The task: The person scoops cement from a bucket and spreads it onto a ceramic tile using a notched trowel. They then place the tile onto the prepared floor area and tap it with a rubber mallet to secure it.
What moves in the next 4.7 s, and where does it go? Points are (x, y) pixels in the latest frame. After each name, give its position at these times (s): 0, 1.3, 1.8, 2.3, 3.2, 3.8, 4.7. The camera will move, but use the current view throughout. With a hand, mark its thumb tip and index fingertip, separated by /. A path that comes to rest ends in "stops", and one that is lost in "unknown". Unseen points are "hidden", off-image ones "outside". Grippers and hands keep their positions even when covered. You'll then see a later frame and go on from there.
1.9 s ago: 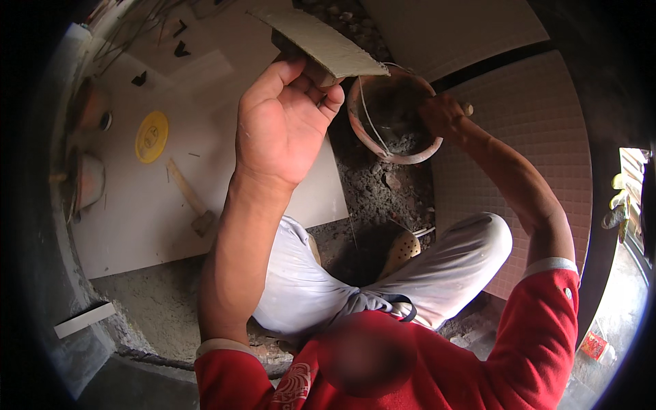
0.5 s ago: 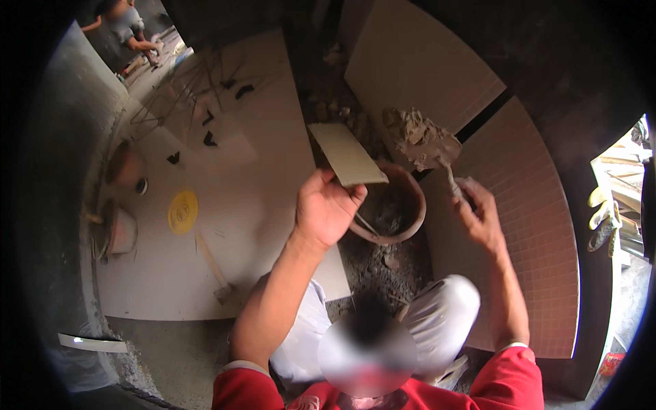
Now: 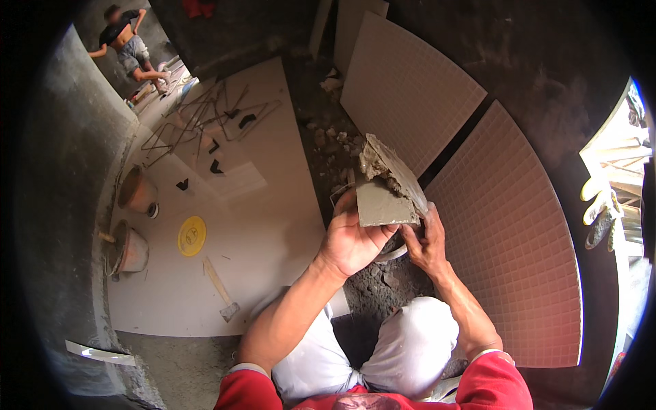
rectangular steel spreading trowel: (383, 197) (374, 217) (342, 201) (436, 194) (431, 300) (468, 260) (546, 295)
wooden-handled scooping trowel: (402, 182) (424, 157) (401, 222) (415, 248) stops
left hand: (358, 202)/(374, 182) (356, 201)/(382, 197) (317, 201)/(337, 193) (417, 201)/(438, 193) (434, 298)/(423, 285) (469, 264)/(460, 250) (535, 307)/(539, 284)
right hand: (402, 227)/(411, 209) (460, 178)/(456, 169) (403, 234)/(410, 229) (512, 269)/(506, 259) (515, 335)/(517, 327) (505, 341)/(510, 332) (513, 354)/(517, 345)

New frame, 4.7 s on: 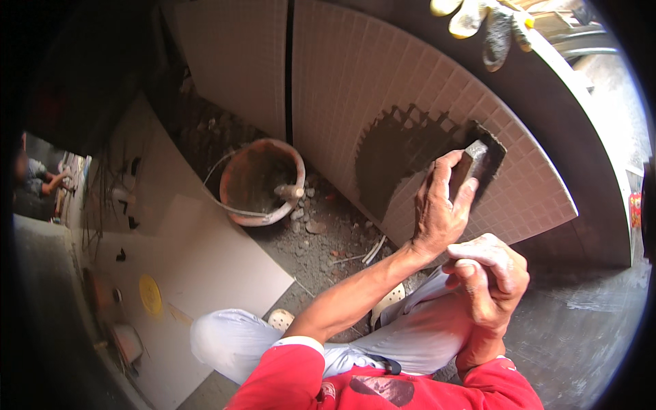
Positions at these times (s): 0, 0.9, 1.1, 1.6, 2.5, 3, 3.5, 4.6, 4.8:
rectangular steel spreading trowel: (479, 164) (378, 187) (423, 133) (388, 102) (330, 41) (299, 47) (318, 38) (508, 161) (513, 197)
left hand: (472, 184)/(459, 154) (378, 189)/(365, 184) (429, 146)/(401, 134) (389, 119)/(368, 94) (338, 51)/(317, 35) (303, 52)/(287, 42) (324, 50)/(305, 35) (490, 188)/(498, 158) (490, 213)/(505, 186)
right hand: (458, 264)/(454, 251) (476, 283)/(474, 268) (473, 278)/(473, 265) (477, 269)/(474, 257) (467, 261)/(465, 248) (454, 255)/(451, 243) (450, 252)/(447, 238) (468, 279)/(459, 268) (463, 293)/(458, 278)

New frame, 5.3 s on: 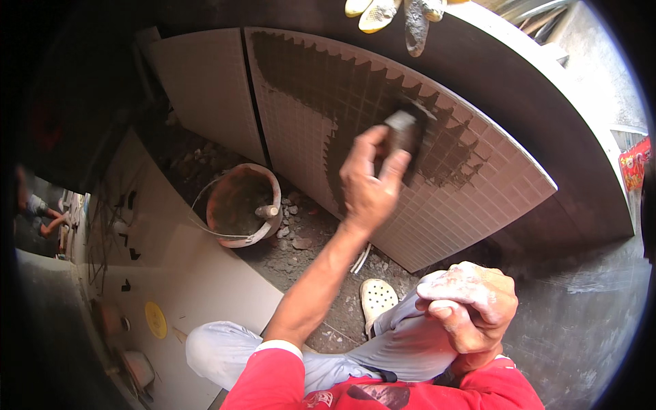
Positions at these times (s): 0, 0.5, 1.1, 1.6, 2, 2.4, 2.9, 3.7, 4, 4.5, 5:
rectangular steel spreading trowel: (405, 135) (469, 174) (359, 120) (362, 117) (494, 185) (433, 135) (421, 136) (422, 141) (311, 166) (209, 218) (207, 227)
wooden-handled scooping trowel: (264, 212) (264, 212) (264, 212) (264, 212) (264, 212) (264, 212) (264, 212) (264, 212) (264, 212) (260, 211) (257, 193)
left hand: (408, 156)/(384, 132) (464, 201)/(457, 180) (378, 139)/(348, 135) (380, 131)/(359, 130) (481, 205)/(483, 191) (441, 166)/(420, 156) (441, 163)/(420, 153) (415, 159)/(396, 150) (311, 171)/(294, 173) (205, 221)/(206, 222) (202, 232)/(208, 227)
right hand: (426, 303)/(425, 287) (432, 332)/(429, 313) (426, 331)/(432, 314) (424, 332)/(430, 314) (421, 335)/(425, 315) (426, 330)/(428, 310) (554, 225)/(548, 212) (558, 218)/(564, 203) (425, 167)/(416, 148) (270, 211)/(278, 204) (271, 181)/(271, 176)

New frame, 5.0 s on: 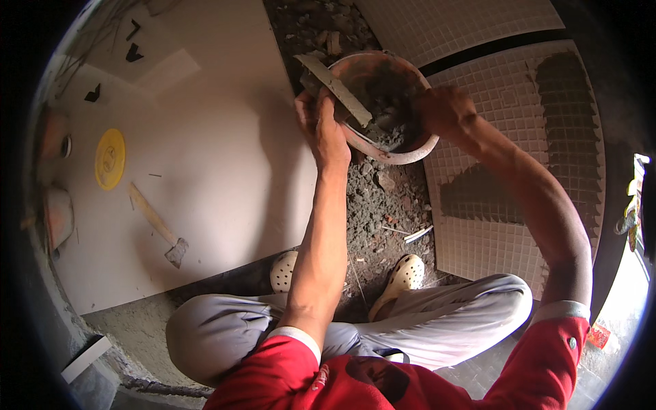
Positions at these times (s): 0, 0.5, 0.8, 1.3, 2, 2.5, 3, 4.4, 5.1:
rectangular steel spreading trowel: (330, 88) (336, 87) (337, 86) (335, 81) (408, 93) (282, 74) (210, 89) (339, 124) (212, 131)
wooden-handled scooping trowel: (408, 107) (406, 117) (404, 119) (440, 106) (451, 147) (368, 132) hidden (239, 15) (239, 15)
orange cement bucket with wire handle: (381, 108) (381, 108) (381, 108) (381, 108) (381, 108) (381, 108) (375, 106) (388, 69) (337, 26)
left hand: (324, 90)/(321, 87) (333, 87)/(328, 85) (331, 86)/(327, 84) (322, 84)/(325, 72) (381, 97)/(397, 82) (242, 86)/(266, 56) (185, 116)/(192, 81) (312, 130)/(338, 116) (196, 156)/(203, 129)
right hand: (429, 111)/(428, 104) (431, 133)/(423, 128) (425, 132)/(426, 127) (485, 151)/(471, 138) (450, 196)/(462, 174) (378, 129)/(379, 114) (377, 61)/(374, 65) (417, 96)/(411, 83) outside

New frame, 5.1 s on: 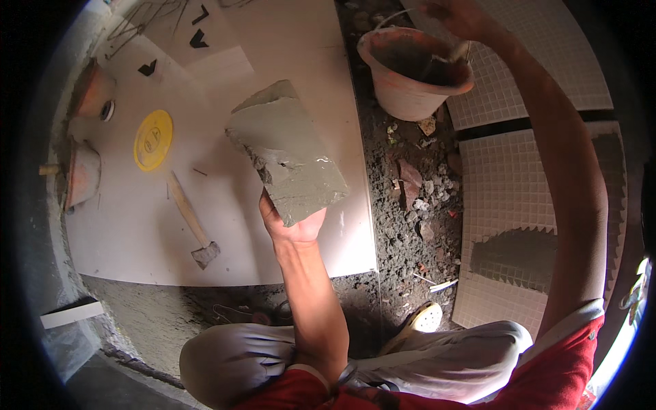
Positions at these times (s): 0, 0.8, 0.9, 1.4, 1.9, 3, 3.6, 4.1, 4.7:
rectangular steel spreading trowel: (286, 154) (243, 166) (241, 168) (282, 145) (373, 159) (442, 165) (467, 162) (498, 162) (450, 162)
orange cement bucket with wire handle: (414, 72) (313, 58) (310, 64) stops
left hand: (264, 175)/(277, 148) (207, 190)/(231, 155) (200, 191)/(231, 152) (244, 158)/(277, 128) (342, 162)/(361, 154) (440, 169)/(440, 158) (469, 161)/(461, 154) (492, 163)/(488, 149) (447, 162)/(447, 151)
right hand: (433, 10)/(428, 7) outside outside (452, 108)/(453, 97) (435, 146)/(439, 130) (449, 247)/(443, 241) (451, 251)/(442, 247) (446, 249)/(438, 246) (447, 250)/(437, 245)

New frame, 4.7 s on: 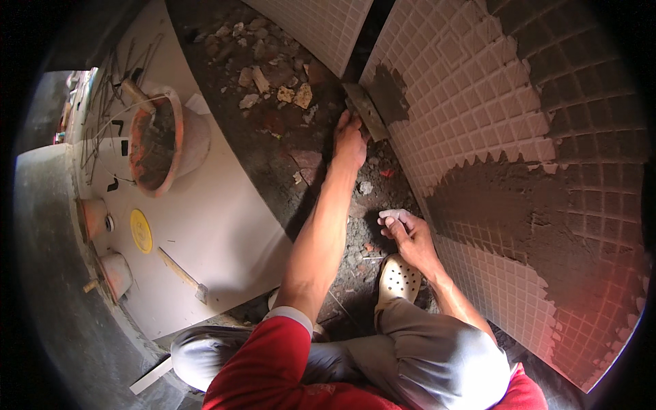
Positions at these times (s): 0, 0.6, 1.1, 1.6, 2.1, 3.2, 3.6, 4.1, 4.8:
rectangular steel spreading trowel: (364, 112) (385, 84) (510, 27) (369, 116) (366, 120) (597, 63) (381, 143) (399, 143) (518, 193)
left hand: (358, 115)/(357, 102) (383, 85)/(378, 75) (522, 48)/(477, 17) (363, 121)/(357, 107) (360, 125)/(359, 113) (583, 74)/(537, 19) (373, 143)/(371, 131) (402, 138)/(389, 133) (494, 209)/(486, 171)
right hand: (389, 220)/(381, 217) (382, 225)/(374, 223) (380, 242)/(376, 225) (383, 232)/(375, 230) (385, 229)/(377, 227) (375, 232)/(372, 221) (383, 234)/(375, 232) (390, 236)/(383, 236) (383, 230)/(379, 226)

